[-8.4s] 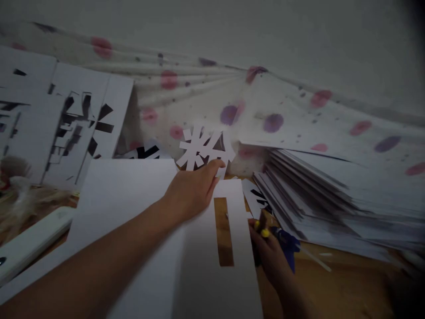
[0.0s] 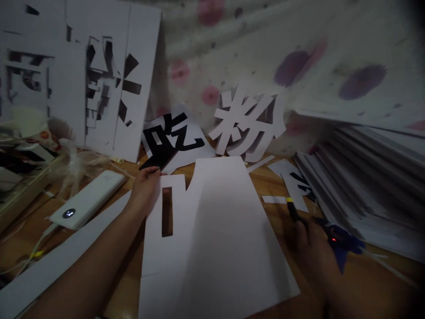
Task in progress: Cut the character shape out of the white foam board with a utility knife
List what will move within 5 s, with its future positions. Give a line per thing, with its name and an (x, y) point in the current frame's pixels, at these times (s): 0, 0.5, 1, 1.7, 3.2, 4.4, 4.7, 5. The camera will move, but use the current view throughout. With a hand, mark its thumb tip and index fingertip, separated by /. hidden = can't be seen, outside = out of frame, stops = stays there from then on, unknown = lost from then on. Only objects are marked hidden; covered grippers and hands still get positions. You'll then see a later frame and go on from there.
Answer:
white foam board with rectangular slot: (212, 239) (222, 248) (230, 251) (232, 242) stops
yellow and black utility knife: (282, 227) (283, 228) (254, 246) (237, 230) (222, 234) stops
left hand: (162, 171)/(158, 168) (173, 177)/(168, 175) (196, 177)/(193, 170) (194, 263)/(195, 201) (195, 264)/(201, 202) stops

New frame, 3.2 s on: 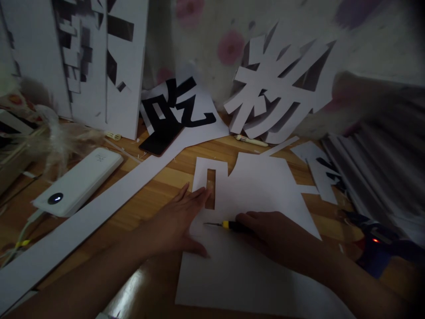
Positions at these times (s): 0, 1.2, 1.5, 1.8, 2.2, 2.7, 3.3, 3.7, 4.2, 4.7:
left hand: (207, 260)/(214, 190) (204, 259)/(217, 194) (204, 259)/(217, 193) (204, 258)/(216, 191) (204, 259)/(217, 193) (205, 260)/(218, 195) (206, 260)/(216, 193) (205, 260)/(215, 191) (206, 255)/(217, 193) (207, 253)/(218, 199)
right hand: (244, 230)/(244, 235) (249, 232)/(245, 232) (251, 233)/(244, 230) (254, 235)/(246, 233) (257, 235)/(247, 231) (256, 235)/(248, 232) (248, 231)/(245, 233) (245, 230)/(242, 232) (245, 229)/(241, 231) (240, 228)/(239, 230)

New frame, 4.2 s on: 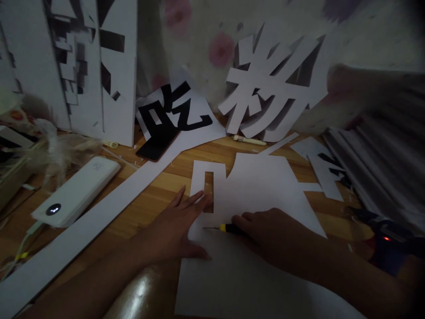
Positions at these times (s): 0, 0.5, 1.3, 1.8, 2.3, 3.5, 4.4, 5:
left hand: (206, 261)/(214, 196) (207, 259)/(215, 202) stops
right hand: (245, 232)/(241, 234) (239, 231)/(238, 234) (246, 243)/(234, 234) (247, 254)/(242, 241) (238, 243)/(238, 230) (234, 234)/(237, 237) (246, 234)/(235, 234) (249, 252)/(241, 240)

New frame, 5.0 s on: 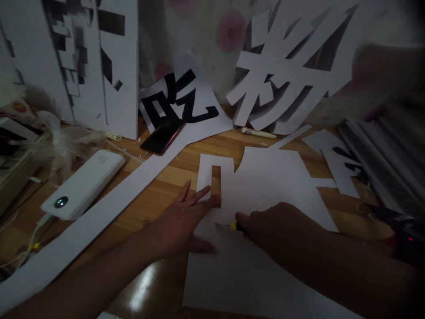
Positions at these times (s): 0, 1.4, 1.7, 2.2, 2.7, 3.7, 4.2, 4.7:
white foam board with rectangular slot: (256, 230) (256, 230) (256, 230) (259, 243) (259, 236) (251, 233) (251, 235) (241, 241)
yellow and black utility knife: (242, 227) (274, 234) (280, 218) (334, 231) (347, 240) (382, 265) (378, 264) (390, 305)
left hand: (214, 256)/(223, 198) (212, 259)/(222, 196) (211, 256)/(224, 205) (208, 274)/(219, 218) (211, 282)/(222, 221) (207, 226)/(221, 216) (211, 234)/(200, 192) (193, 200)/(188, 175)
right hand: (259, 248)/(250, 236) (260, 234)/(267, 238) (271, 222)/(273, 226) (309, 206)/(312, 204) unknown

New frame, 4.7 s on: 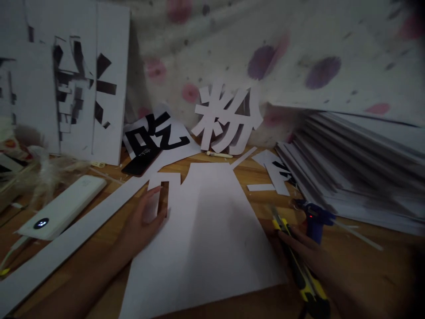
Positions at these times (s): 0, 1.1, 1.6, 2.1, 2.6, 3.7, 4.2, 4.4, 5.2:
white foam board with rectangular slot: (203, 237) (201, 230) (196, 229) (196, 229) (197, 230) (200, 236) (201, 242) (201, 244) (200, 245)
yellow and black utility knife: (299, 264) (167, 228) (158, 221) (157, 222) (151, 222) (163, 226) (165, 233) (169, 235) (188, 252)
left hand: (165, 208)/(161, 189) (143, 275)/(146, 250) (147, 276)/(145, 250) (147, 276)/(146, 251) (153, 275)/(150, 241) (156, 273)/(149, 233) (156, 273)/(149, 235) (157, 273)/(148, 235) (159, 275)/(149, 234)
right hand: (279, 229)/(275, 232) (167, 235)/(170, 229) (156, 228)/(160, 221) (155, 228)/(160, 223) (154, 230)/(154, 222) (170, 234)/(166, 225) (169, 242)/(170, 232) (172, 247)/(173, 236) (191, 261)/(191, 252)

